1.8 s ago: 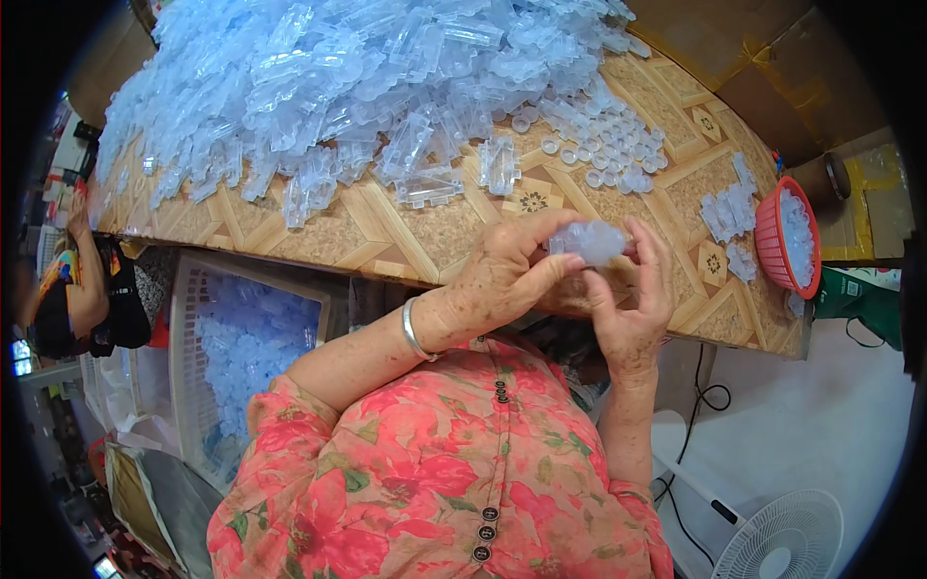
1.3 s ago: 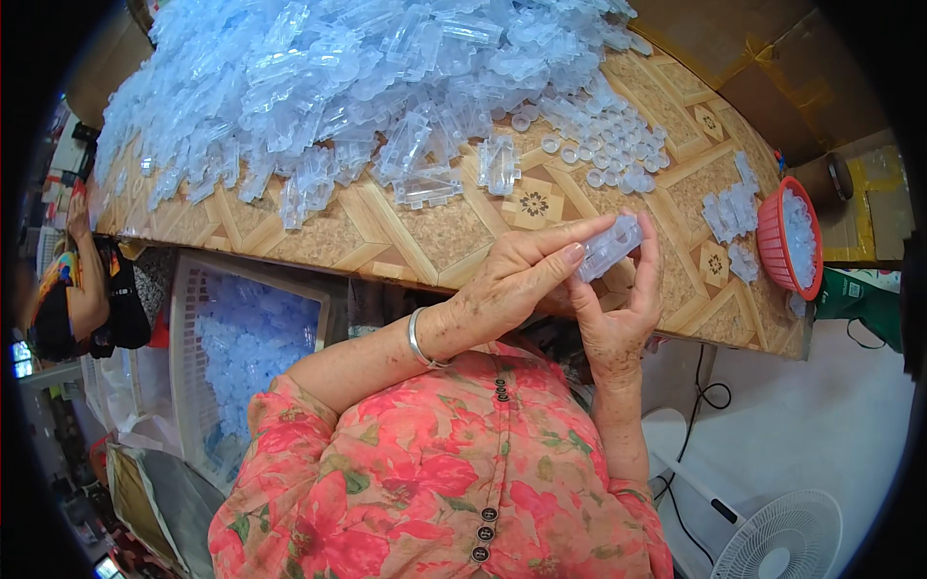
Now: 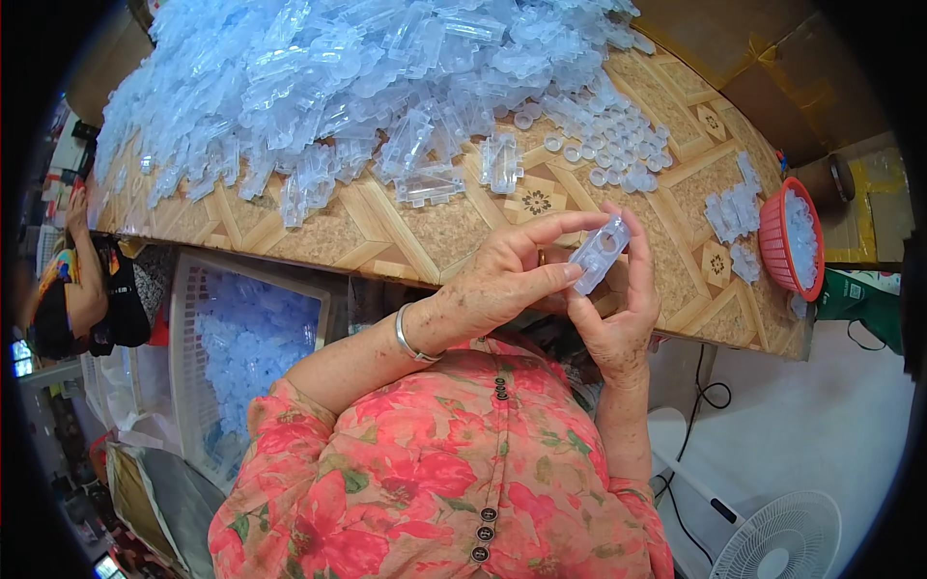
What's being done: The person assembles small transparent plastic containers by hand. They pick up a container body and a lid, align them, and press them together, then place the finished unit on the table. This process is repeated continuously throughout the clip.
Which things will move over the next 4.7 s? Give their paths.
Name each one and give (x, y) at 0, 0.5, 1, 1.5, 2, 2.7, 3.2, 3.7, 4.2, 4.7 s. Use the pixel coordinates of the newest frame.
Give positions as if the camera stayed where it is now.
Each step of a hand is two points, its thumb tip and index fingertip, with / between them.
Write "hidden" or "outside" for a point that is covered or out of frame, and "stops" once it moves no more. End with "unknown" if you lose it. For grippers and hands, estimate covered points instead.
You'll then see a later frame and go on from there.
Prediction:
clear plastic container body with round hole: (600, 253) (599, 258) (608, 263) (588, 256) (580, 257) (577, 256) (575, 256) (579, 256) (576, 255) (581, 243)
small round clear cap: hidden hidden hidden hidden hidden (660, 224) (617, 245) (601, 258) (585, 252) hidden
left hand: (581, 270)/(601, 220) (582, 274)/(604, 223) (589, 298)/(611, 230) (573, 278)/(598, 234) (562, 272)/(579, 235) (566, 277)/(585, 225) (565, 277)/(583, 225) (566, 276)/(581, 228) (563, 272)/(580, 235) (568, 264)/(581, 224)
right hand: (568, 285)/(620, 210) (569, 289)/(621, 215) (562, 285)/(641, 225) (592, 281)/(617, 235) (578, 278)/(593, 243) (661, 230)/(669, 212) (629, 263)/(628, 236) (603, 271)/(614, 246) (590, 266)/(598, 244) (596, 248)/(609, 219)

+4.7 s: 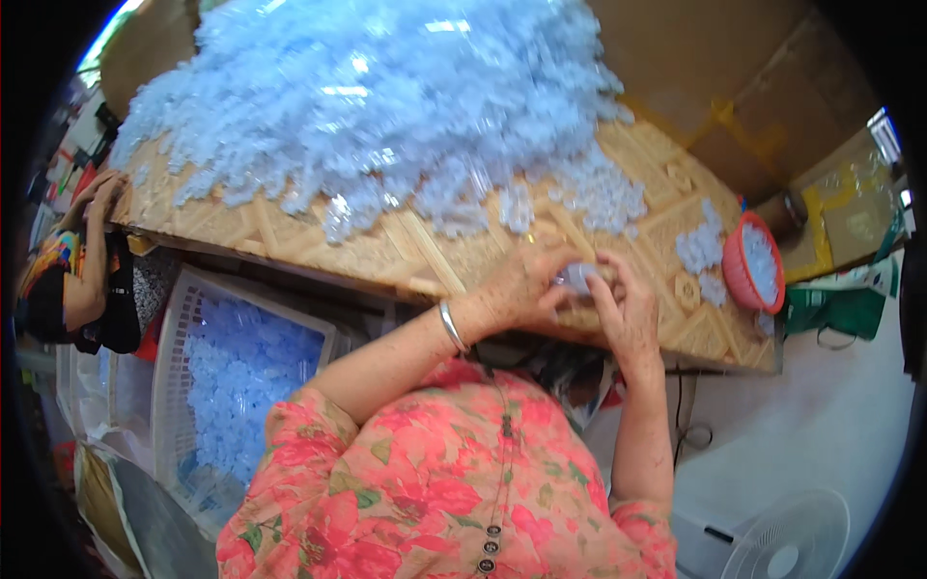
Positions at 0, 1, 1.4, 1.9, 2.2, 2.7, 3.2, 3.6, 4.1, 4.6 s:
clear plastic container body with round hole: (577, 276) (589, 285) (611, 292) (611, 289) (593, 276) (579, 276) (571, 279) (578, 285) (572, 283) (582, 280)
left hand: (566, 294)/(577, 260) (592, 272)/(592, 268) (607, 281)/(605, 283) (603, 285)/(602, 265) (591, 267)/(589, 254) (579, 277)/(574, 263) (569, 294)/(575, 262) (575, 289)/(574, 269) (584, 296)/(578, 277) (582, 291)/(580, 267)
right hand: (589, 280)/(598, 258) (594, 265)/(589, 244) (607, 277)/(606, 252) (608, 272)/(608, 256) (598, 258)/(593, 244) (577, 284)/(579, 254) (580, 294)/(584, 265) (588, 282)/(582, 279) (583, 281)/(585, 283) (590, 270)/(586, 273)

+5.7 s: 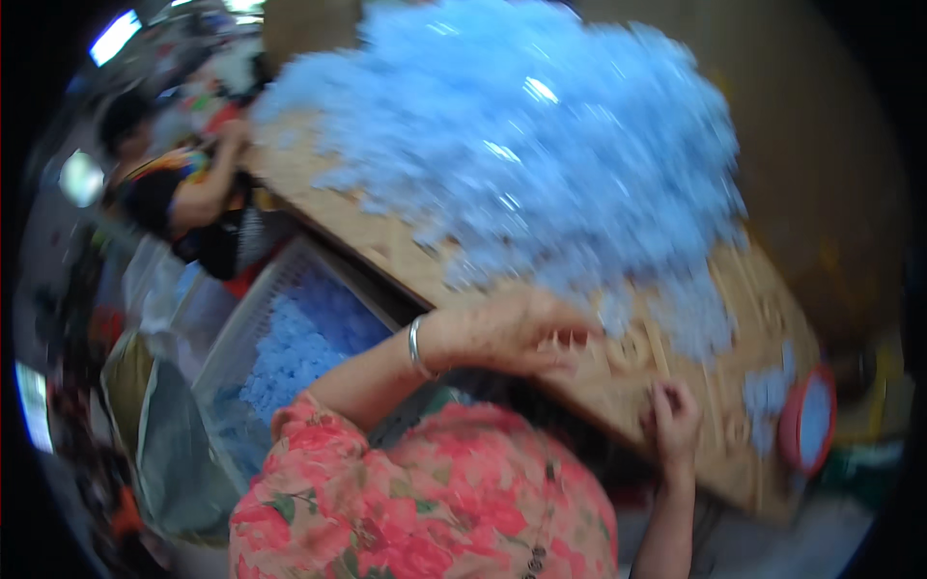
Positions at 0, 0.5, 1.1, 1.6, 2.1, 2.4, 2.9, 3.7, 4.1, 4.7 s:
clear plastic container body: (614, 310) (614, 310) (667, 326) (641, 375) (642, 375) (642, 375) (644, 376) (630, 333) (623, 313) (648, 352)
clear plastic container body: hidden hidden hidden (755, 402) (720, 409) (686, 412) (675, 411) (683, 410) hidden hidden
left hand: (569, 368)/(594, 333) (611, 362)/(628, 332) (610, 364)/(633, 327) (610, 383)/(637, 356) (607, 387)/(636, 355) (610, 387)/(641, 354) (615, 384)/(643, 356) (621, 369)/(638, 336) (598, 363)/(618, 314) (595, 392)/(628, 351)
right hand: (654, 386)/(651, 391) (677, 333)/(688, 318) (672, 346)/(678, 339) (742, 419)/(761, 407) (716, 426)/(726, 418) (683, 435)/(695, 421) (674, 436)/(686, 425) (682, 418)/(686, 407) (724, 412)/(734, 403) (651, 416)/(661, 395)

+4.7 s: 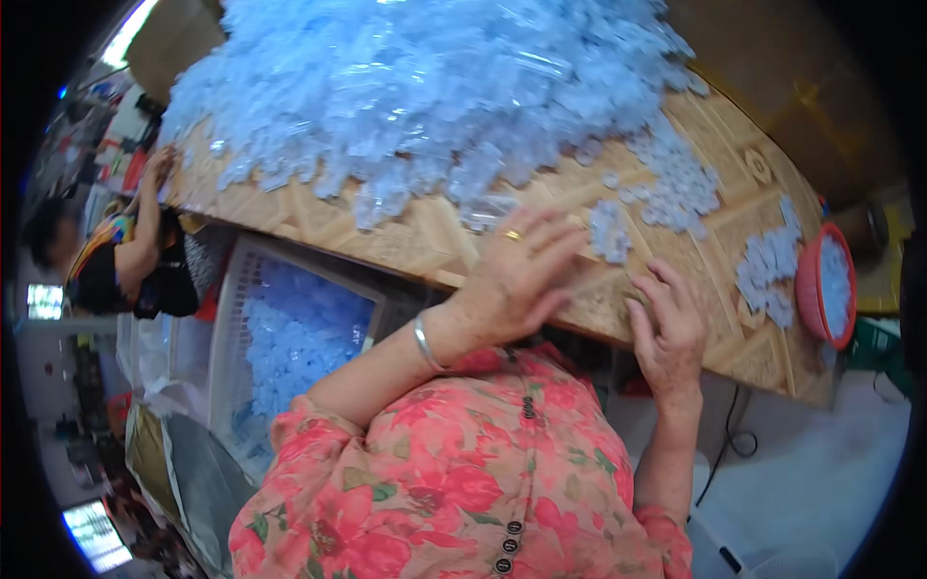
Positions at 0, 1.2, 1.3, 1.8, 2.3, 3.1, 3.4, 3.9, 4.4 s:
clear plastic container body: (608, 232) (597, 262) (598, 261) (602, 268) (613, 271) (688, 297) (725, 294) (733, 271) (733, 269)
left hand: (561, 294)/(582, 236) (569, 282)/(586, 222) (565, 276)/(581, 219) (568, 281)/(595, 232) (578, 286)/(603, 240) (570, 286)/(594, 244) (571, 284)/(593, 243) (583, 287)/(600, 246) (490, 261)/(491, 215)
right hand: (636, 305)/(640, 278) (601, 304)/(620, 273) (600, 311)/(619, 282) (618, 292)/(630, 261) (635, 304)/(649, 272) (680, 323)/(706, 296) (716, 302)/(757, 267) (736, 270)/(761, 238) (675, 274)/(702, 230)

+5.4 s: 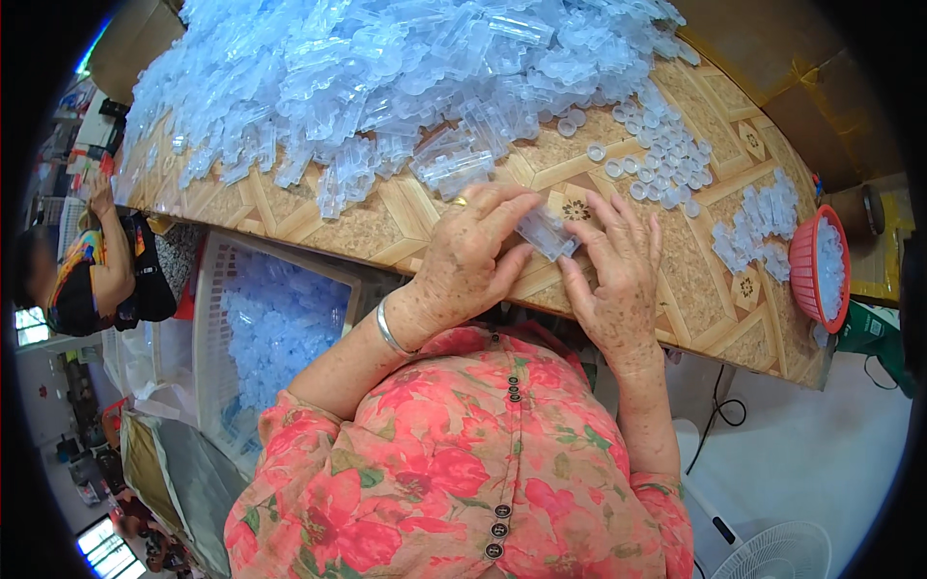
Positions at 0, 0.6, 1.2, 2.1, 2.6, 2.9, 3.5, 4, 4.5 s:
clear plastic container body: (547, 232) (627, 272) (624, 267) (768, 253) hidden hidden hidden hidden hidden
clear plastic container body: hidden hidden hidden hidden hidden (491, 180) (572, 243) (621, 229) (619, 232)
clear plastic container body: hidden hidden hidden hidden hidden (455, 149) (521, 165) stops
left hand: (519, 248)/(539, 194) (590, 283)/(626, 231) (589, 278)/(617, 215) (586, 279)/(618, 227) (511, 244)/(528, 186) (490, 238)/(496, 182) (549, 260)/(568, 196) (558, 269)/(581, 210) (572, 281)/(601, 227)
right hand: (567, 262)/(572, 224) (679, 299)/(696, 264) (684, 287)/(705, 258) (752, 253)/(776, 237) (689, 290)/(704, 268) (653, 277)/(662, 251) (584, 272)/(606, 239) (645, 271)/(651, 264) (624, 265)/(639, 237)

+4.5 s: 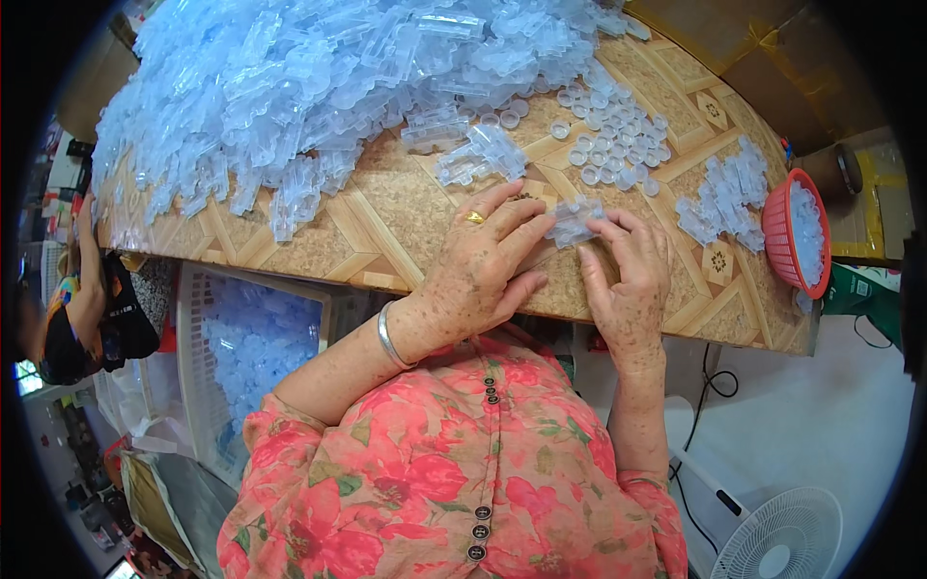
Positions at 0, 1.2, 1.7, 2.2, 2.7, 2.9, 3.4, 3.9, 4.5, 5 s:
clear plastic container body: (575, 220) (601, 235) (596, 241) (584, 235) (598, 225) (701, 211) hidden hidden hidden hidden
clear plastic container body: (500, 151) (500, 151) (500, 151) (500, 151) (500, 151) (500, 151) (500, 151) (522, 149) (551, 233) (558, 235)
left hand: (530, 276)/(552, 218) (530, 272)/(539, 217) (526, 269)/(538, 218) (529, 257)/(538, 213) (526, 252)/(536, 212) (525, 255)/(537, 216) (534, 275)/(543, 238) (524, 252)/(527, 211) (526, 266)/(536, 200) (533, 276)/(549, 223)
right hand: (584, 254)/(597, 223) (601, 265)/(635, 234) (596, 267)/(628, 237) (581, 262)/(616, 226) (596, 251)/(631, 225) (693, 223)/(727, 214) (705, 186)/(736, 171) (546, 163)/(546, 133) (630, 212)/(629, 192) (628, 204)/(641, 182)

